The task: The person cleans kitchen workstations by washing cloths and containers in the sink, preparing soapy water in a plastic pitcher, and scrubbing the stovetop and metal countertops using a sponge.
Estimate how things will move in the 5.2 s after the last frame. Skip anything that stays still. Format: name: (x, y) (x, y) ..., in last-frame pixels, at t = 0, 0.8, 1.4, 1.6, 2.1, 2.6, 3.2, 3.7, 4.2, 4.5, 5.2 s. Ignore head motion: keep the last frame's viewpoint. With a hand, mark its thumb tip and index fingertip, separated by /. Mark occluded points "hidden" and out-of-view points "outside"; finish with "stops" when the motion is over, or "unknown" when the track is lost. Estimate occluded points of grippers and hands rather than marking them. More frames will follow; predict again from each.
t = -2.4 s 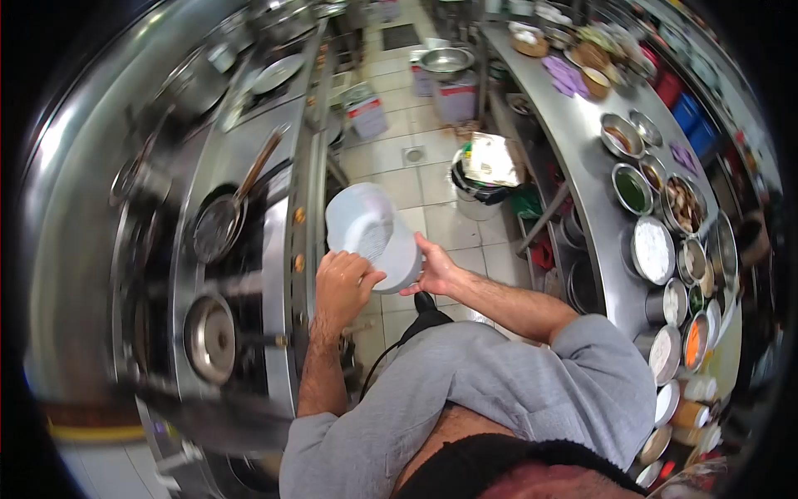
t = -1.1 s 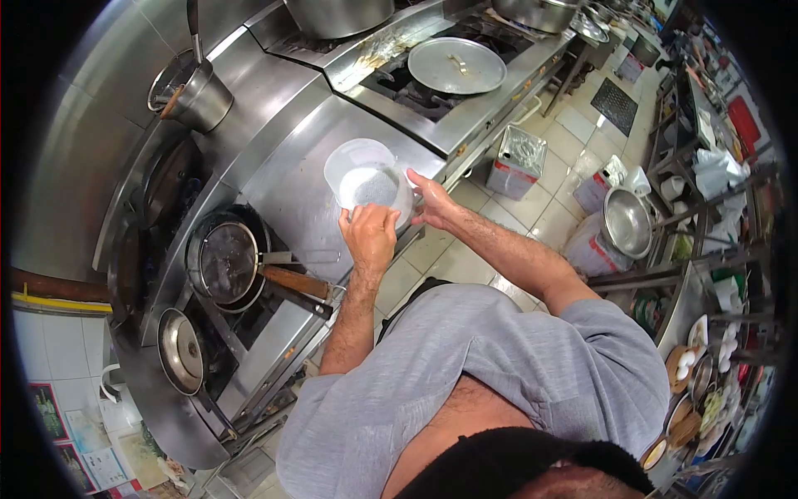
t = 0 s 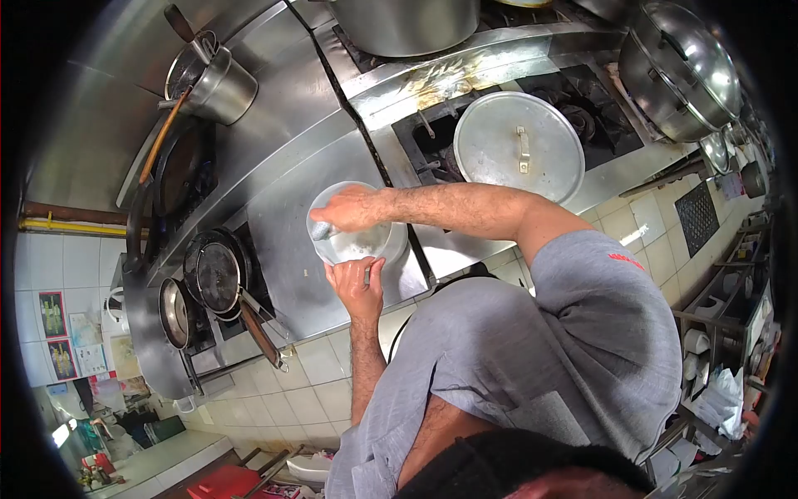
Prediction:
blue-green sponge: (323, 230) (465, 65) (478, 62) (475, 76) (542, 59) (425, 74) (406, 85) (395, 87) (516, 31) (540, 48) (549, 75)
left hand: (381, 261)/(373, 262) (383, 253)/(373, 254) (383, 255)/(373, 256) (382, 255)/(372, 255) (380, 254)/(371, 255) (383, 255)/(372, 254) (383, 255)/(371, 254) (384, 256)/(371, 255) (382, 252)/(371, 251) (411, 231)/(412, 220) (523, 145)/(517, 141)
right hand: (340, 227)/(324, 223) (459, 69)/(469, 65) (484, 66)/(476, 61) (481, 82)/(473, 81) (548, 59)/(545, 57) (428, 81)/(433, 70) (399, 90)/(416, 83) (397, 95)/(400, 82) (521, 41)/(516, 31) (541, 53)/(538, 43) (555, 78)/(551, 63)

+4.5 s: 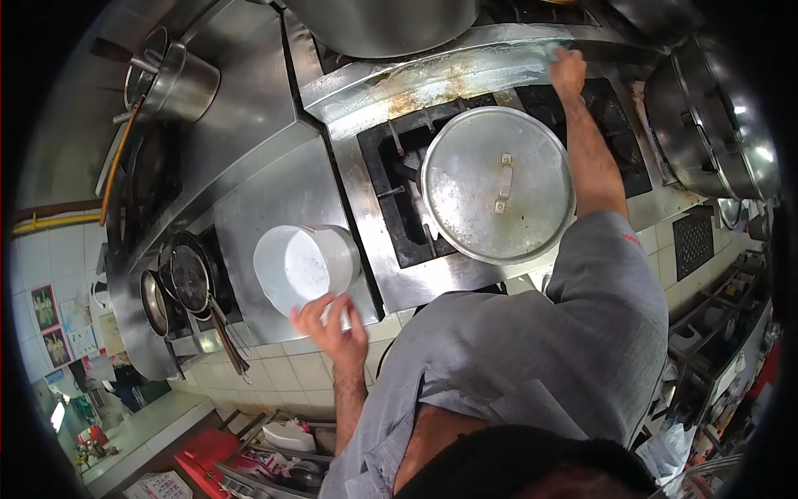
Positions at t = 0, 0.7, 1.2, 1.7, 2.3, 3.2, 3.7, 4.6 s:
translucent plastic pitcher: (307, 264) (307, 264) (307, 264) (307, 264) (307, 264) (291, 291) (287, 375) (220, 418)
blue-green sponge: (554, 55) (559, 95) (623, 90) (317, 213) (318, 241) (320, 271) (313, 354) (229, 400)
large round aluminum lid: (499, 185) (494, 190) (357, 141) (185, 297) (193, 280) stops
left hand: (349, 300)/(347, 294) (503, 184)/(498, 176) (367, 123)/(354, 119) (172, 291)/(175, 297) (190, 278)/(184, 274) (310, 341)/(303, 341) (303, 421)/(298, 423) (227, 437)/(225, 439)
right hand: (555, 61)/(553, 48) (563, 105)/(562, 84) (648, 112)/(631, 84) (279, 267)/(248, 257) (317, 271)/(315, 254) (288, 281)/(289, 256) (293, 373)/(280, 360) (204, 411)/(205, 408)

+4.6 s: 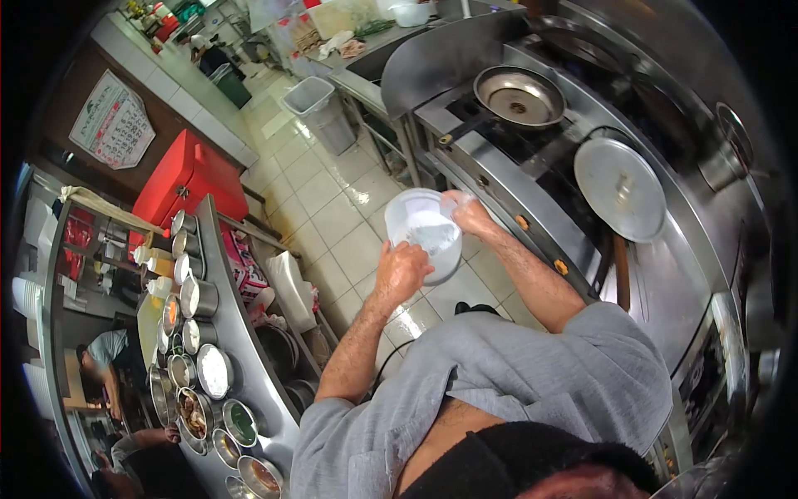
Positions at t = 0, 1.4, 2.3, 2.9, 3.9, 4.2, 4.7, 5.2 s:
translucent plastic pitcher: (423, 233) (370, 38) (380, 27) stops
blue-green sponge: (430, 235) (370, 35) (371, 22) stops
plastic bag of white powder: (407, 10) (407, 10) (407, 10) (410, 8) outside (378, 13) (380, 10) (387, 12)
left hand: (431, 270)/(422, 267) (352, 35)/(348, 34) (347, 20)/(348, 17) outside outside (370, 2)/(371, 3) (370, 7)/(370, 7) outside
right hand: (447, 206)/(442, 204) (380, 20)/(381, 16) (365, 16)/(380, 13) (394, 57)/(399, 60) outside (376, 1)/(375, 3) outside (393, 7)/(388, 7)

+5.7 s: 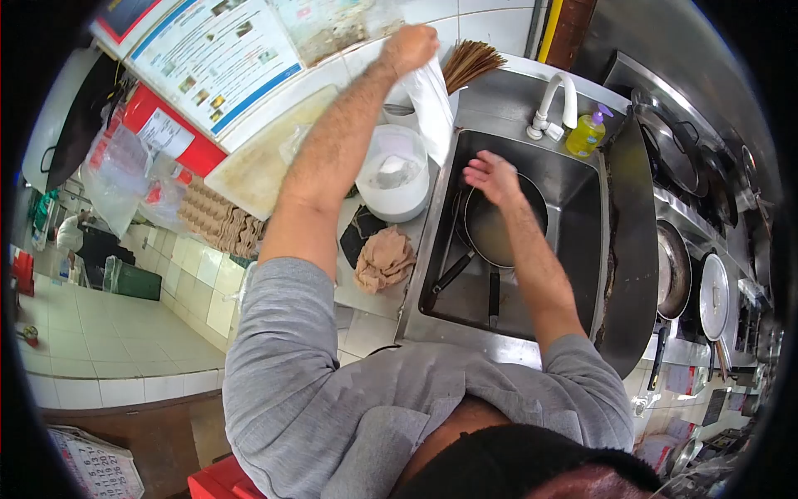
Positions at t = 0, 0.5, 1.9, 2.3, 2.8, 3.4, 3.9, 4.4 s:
translucent plastic pitcher: (394, 173) (394, 173) (532, 207) (530, 203) (535, 213) stops
plastic bag of white powder: (429, 106) (412, 93) (409, 101) stops
tan cloth: (385, 259) (385, 259) (385, 259) (385, 259) (385, 259) (385, 259) (405, 257) (574, 354)
left hand: (437, 45)/(428, 44) (409, 68)/(401, 64) (527, 225)/(525, 217) (531, 221)/(529, 206) (531, 216)/(531, 202) (525, 218)/(528, 212) (525, 213)/(524, 212) (526, 210)/(534, 199)
right hand: (488, 152)/(479, 153) (552, 124)/(552, 132) (542, 168)/(538, 166) (530, 169)/(526, 176) (438, 306)/(450, 283) (414, 284)/(419, 261) (425, 282)/(425, 270) (571, 369)/(579, 359)

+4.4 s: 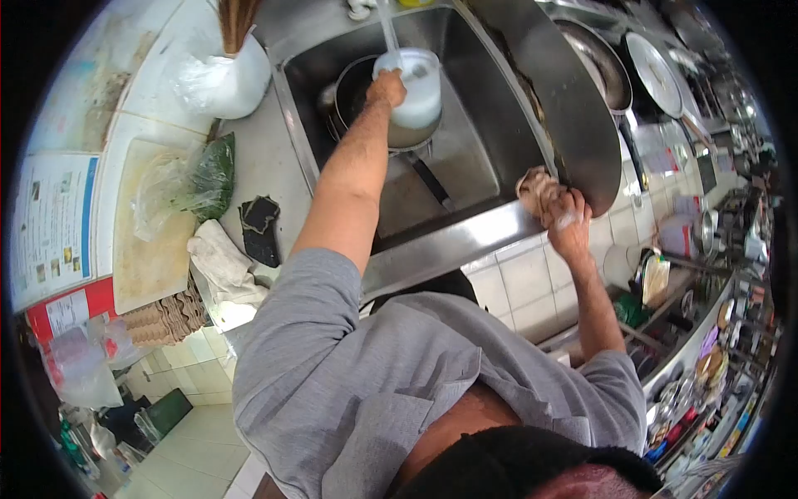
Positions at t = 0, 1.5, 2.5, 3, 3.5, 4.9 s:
translucent plastic pitcher: (410, 87) (392, 40) (383, 52) (374, 65) (256, 89) (223, 145)
left hand: (397, 87)/(399, 71) (406, 61)/(403, 55) (402, 81)/(399, 67) (396, 90)/(396, 82) (282, 118)/(284, 116) (366, 139)/(358, 131)
right hand: (550, 215)/(552, 200) (436, 67)/(406, 64) (430, 75)/(397, 73) (421, 79)/(391, 79) (316, 92)/(286, 97) (375, 4)/(376, 11)

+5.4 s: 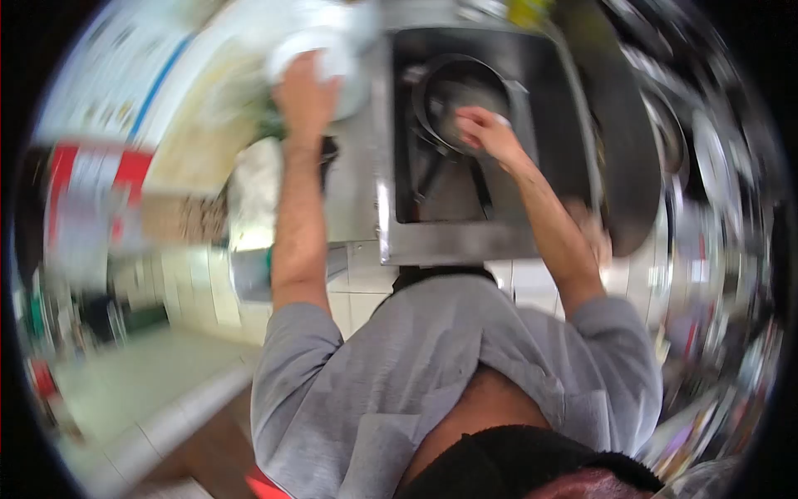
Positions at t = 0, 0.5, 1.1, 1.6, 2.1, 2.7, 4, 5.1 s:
translucent plastic pitcher: (317, 72) (323, 73) (322, 75) (323, 78) (306, 95) (306, 95) (313, 89) (314, 100)
tan cloth: (591, 232) (582, 235) (595, 241) (564, 245) (564, 245) (564, 245) hidden hidden
black scouring pad: (328, 150) (328, 150) (328, 150) (328, 150) (328, 150) (288, 155) hidden (311, 111)
left hand: (334, 77)/(317, 54) (340, 87)/(326, 70) (341, 86)/(324, 72) (348, 101)/(342, 94) (317, 166)/(296, 142) (283, 168)/(270, 152) (327, 137)/(321, 131) (325, 155)/(314, 144)
right hand: (460, 122)/(457, 114) (572, 244)/(596, 229) (587, 240)/(599, 236) (422, 181)/(426, 168) (296, 73)/(301, 62) (322, 90)/(328, 68) (302, 75)/(299, 61) (314, 89)/(316, 85)

